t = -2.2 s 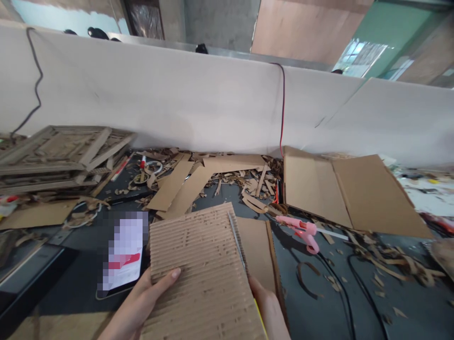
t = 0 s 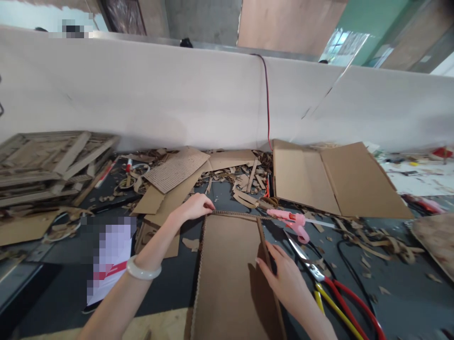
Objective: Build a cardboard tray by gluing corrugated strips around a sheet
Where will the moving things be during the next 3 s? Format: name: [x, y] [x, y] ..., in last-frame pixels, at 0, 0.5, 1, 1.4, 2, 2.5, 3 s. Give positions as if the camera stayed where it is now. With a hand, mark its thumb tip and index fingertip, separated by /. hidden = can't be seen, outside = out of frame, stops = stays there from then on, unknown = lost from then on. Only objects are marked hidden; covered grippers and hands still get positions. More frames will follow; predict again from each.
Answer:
narrow corrugated cardboard strip: [240, 216] [232, 212] [227, 219] [220, 220] [202, 221] [207, 222] [205, 223]
cardboard tray base: [234, 278] [223, 283] stops
left hand: [214, 213]/[215, 209] [206, 217]/[207, 214] [205, 218]/[204, 217] [205, 217]/[202, 218] [238, 223]/[240, 225] [242, 223]/[247, 229] [241, 224]/[243, 230]
right hand: [262, 256]/[263, 242] [258, 263]/[253, 247] [260, 225]/[251, 220] [239, 214]/[239, 206] [247, 221]/[239, 218] [255, 228]/[246, 224] [248, 228]/[243, 221]

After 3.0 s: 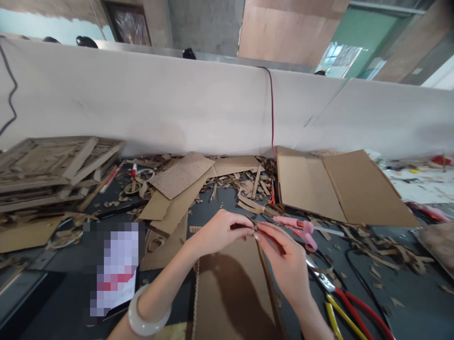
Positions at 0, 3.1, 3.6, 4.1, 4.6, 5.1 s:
narrow corrugated cardboard strip: [216, 230] [237, 231] [198, 223] [213, 228] [223, 238] [230, 224]
left hand: [253, 231]/[255, 237] [259, 230]/[254, 233] [231, 217]/[232, 225] [247, 225]/[245, 224] [258, 245]/[263, 247] [208, 223]/[214, 222]

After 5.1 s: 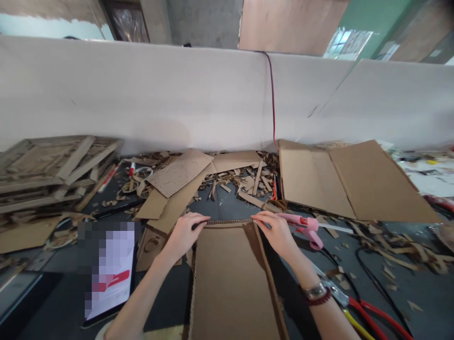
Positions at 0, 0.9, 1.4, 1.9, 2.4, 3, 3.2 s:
narrow corrugated cardboard strip: [228, 222] [228, 224] [229, 223] [229, 224] [229, 224] [229, 215] [223, 210]

